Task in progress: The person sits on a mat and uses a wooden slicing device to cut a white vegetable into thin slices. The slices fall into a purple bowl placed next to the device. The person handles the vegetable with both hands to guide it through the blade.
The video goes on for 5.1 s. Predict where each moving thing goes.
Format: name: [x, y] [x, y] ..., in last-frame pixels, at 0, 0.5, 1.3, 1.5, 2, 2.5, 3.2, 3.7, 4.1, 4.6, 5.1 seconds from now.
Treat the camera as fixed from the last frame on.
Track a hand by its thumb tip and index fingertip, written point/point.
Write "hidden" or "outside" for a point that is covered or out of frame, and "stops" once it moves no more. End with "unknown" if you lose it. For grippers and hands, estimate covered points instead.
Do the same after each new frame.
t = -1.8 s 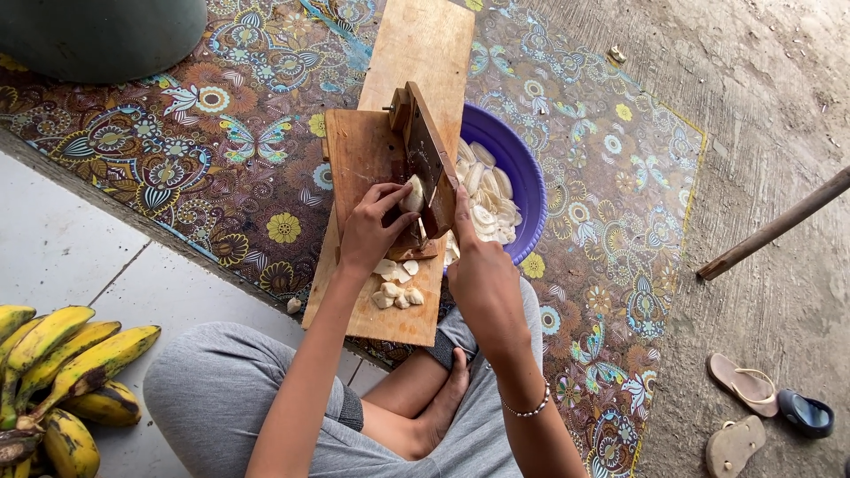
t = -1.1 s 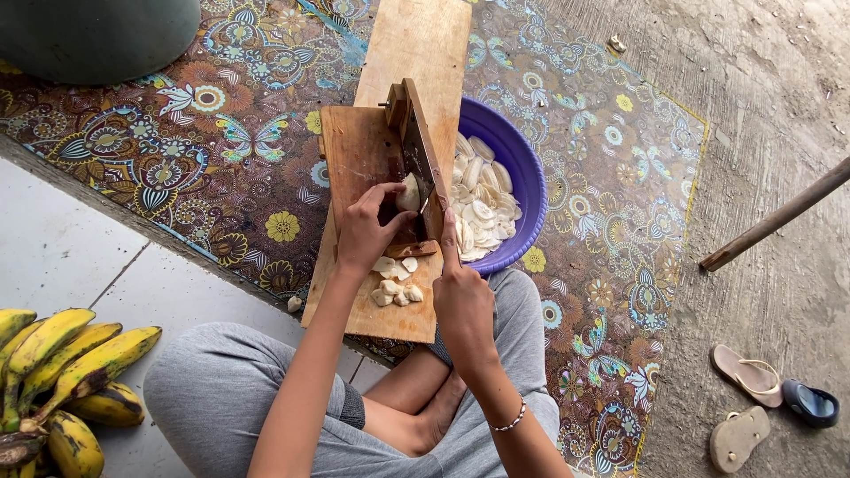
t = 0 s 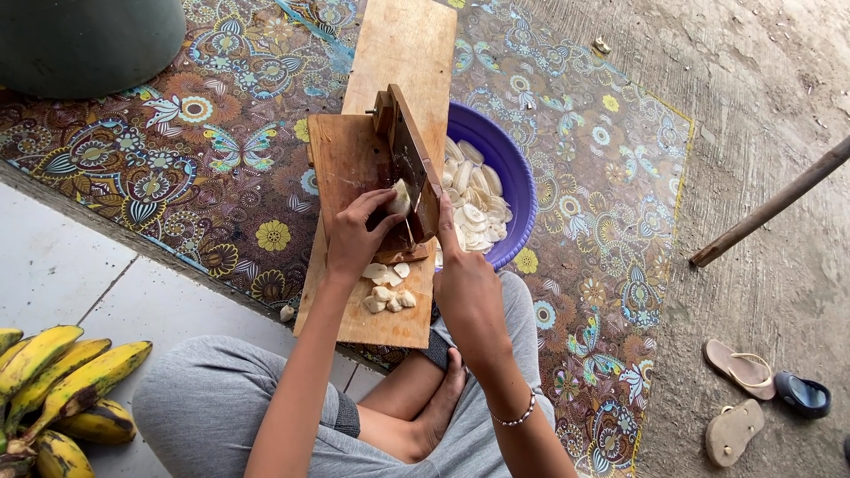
right hand: [450, 277]/[445, 199] [449, 275]/[446, 205] [436, 288]/[435, 231] [432, 293]/[430, 239] [446, 282]/[443, 214] [449, 277]/[445, 198] [449, 279]/[445, 205] [448, 277]/[446, 206] [442, 284]/[438, 219] [429, 293]/[430, 238] [444, 279]/[444, 206]

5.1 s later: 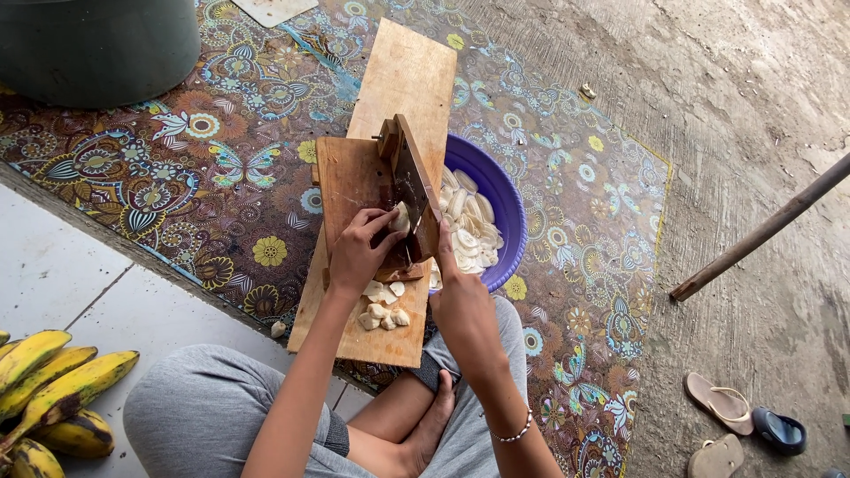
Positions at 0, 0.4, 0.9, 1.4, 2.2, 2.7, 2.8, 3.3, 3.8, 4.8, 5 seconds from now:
right hand: [442, 296]/[444, 227] [446, 293]/[444, 220] [435, 306]/[440, 246] [426, 310]/[429, 256] [450, 296]/[448, 225] [435, 306]/[437, 247] [428, 303]/[429, 266] [426, 310]/[432, 256] [455, 287]/[448, 216] [421, 312]/[425, 265] [436, 304]/[440, 245]

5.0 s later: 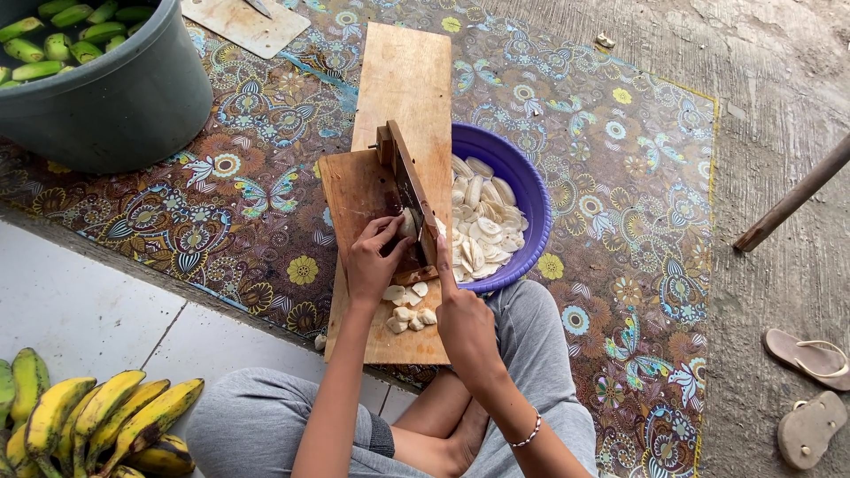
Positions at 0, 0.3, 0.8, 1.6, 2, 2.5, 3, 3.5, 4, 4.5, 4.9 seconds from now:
right hand: [450, 303]/[444, 244] [459, 290]/[442, 217] [456, 297]/[442, 229] [440, 311]/[435, 265] [460, 290]/[443, 217] [451, 303]/[440, 241] [447, 310]/[439, 252] [457, 299]/[439, 227] [445, 312]/[436, 256] [456, 292]/[441, 218] [452, 306]/[439, 239]

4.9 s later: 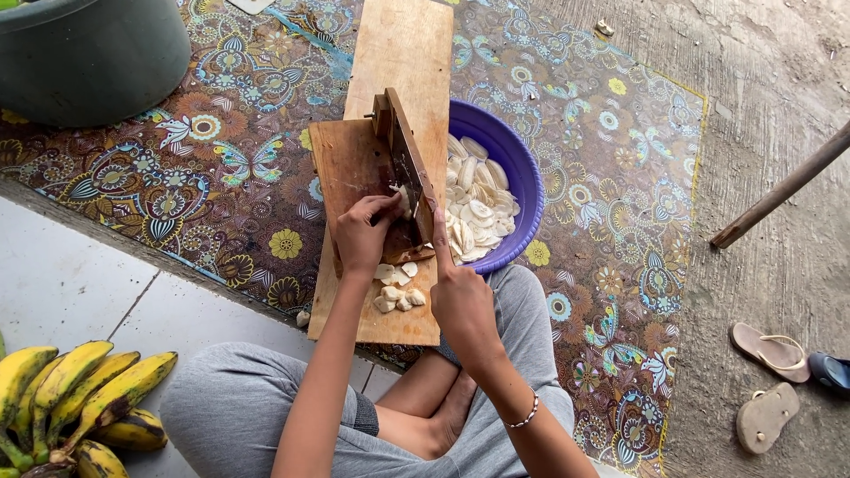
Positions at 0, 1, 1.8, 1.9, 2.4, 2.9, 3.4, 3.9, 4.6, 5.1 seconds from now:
right hand: [448, 286]/[439, 217] [453, 273]/[441, 196] [439, 292]/[434, 233] [438, 291]/[435, 234] [451, 275]/[441, 198] [441, 290]/[436, 226] [439, 292]/[435, 234] [447, 274]/[441, 194] [441, 293]/[435, 231] [448, 284]/[441, 212]

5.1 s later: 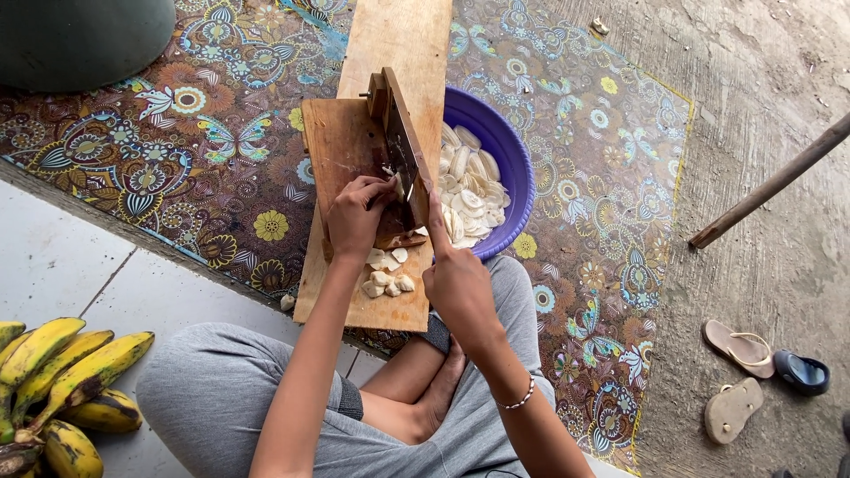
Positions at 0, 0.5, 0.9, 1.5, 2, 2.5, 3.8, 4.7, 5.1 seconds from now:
left hand: [394, 189]/[397, 188] [395, 197]/[401, 185] [393, 198]/[401, 185] [389, 195]/[397, 184] [380, 203]/[398, 189] stops
right hand: [441, 270]/[438, 197] [438, 271]/[437, 199] [428, 284]/[428, 224] [441, 266]/[439, 184] [417, 282]/[420, 248] [443, 265]/[440, 182] [431, 281]/[432, 212] [431, 282]/[430, 214] [437, 274]/[435, 201]

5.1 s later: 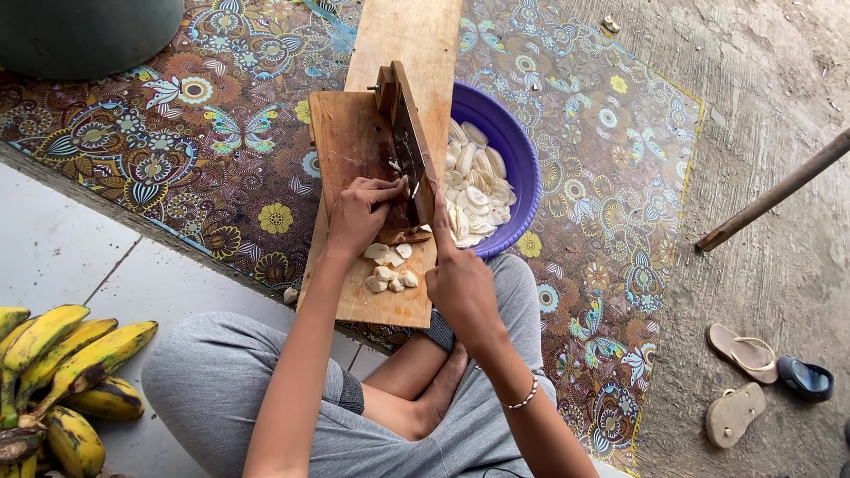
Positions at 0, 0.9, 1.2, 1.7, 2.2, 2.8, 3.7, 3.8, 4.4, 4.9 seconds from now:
wooden slicer blade arm: [417, 141] [415, 147] [415, 145] [406, 164] [395, 185] stops
peeled banana piece: [405, 185] [406, 187] [407, 185] [396, 214] [383, 246] hidden hidden hidden hidden hidden
handful of banana slices: hidden hidden hidden [423, 199] [423, 199] [427, 194] [405, 202] [403, 203] [474, 193] hidden
left hand: [384, 203]/[404, 190] [383, 204]/[406, 187] [383, 201]/[404, 184] [393, 216]/[392, 188] [389, 250]/[375, 244] [389, 291]/[378, 272] [394, 296]/[391, 282] [393, 298]/[389, 282] [372, 304]/[369, 288] [356, 302]/[345, 282]
right hand: [441, 271]/[441, 196] [423, 277]/[428, 245] [433, 279]/[434, 214] [401, 277]/[429, 211] [425, 207]/[438, 172] [399, 197]/[404, 182] [397, 221]/[394, 194] [397, 219]/[394, 196] [458, 200]/[470, 184] [405, 210]/[405, 205]

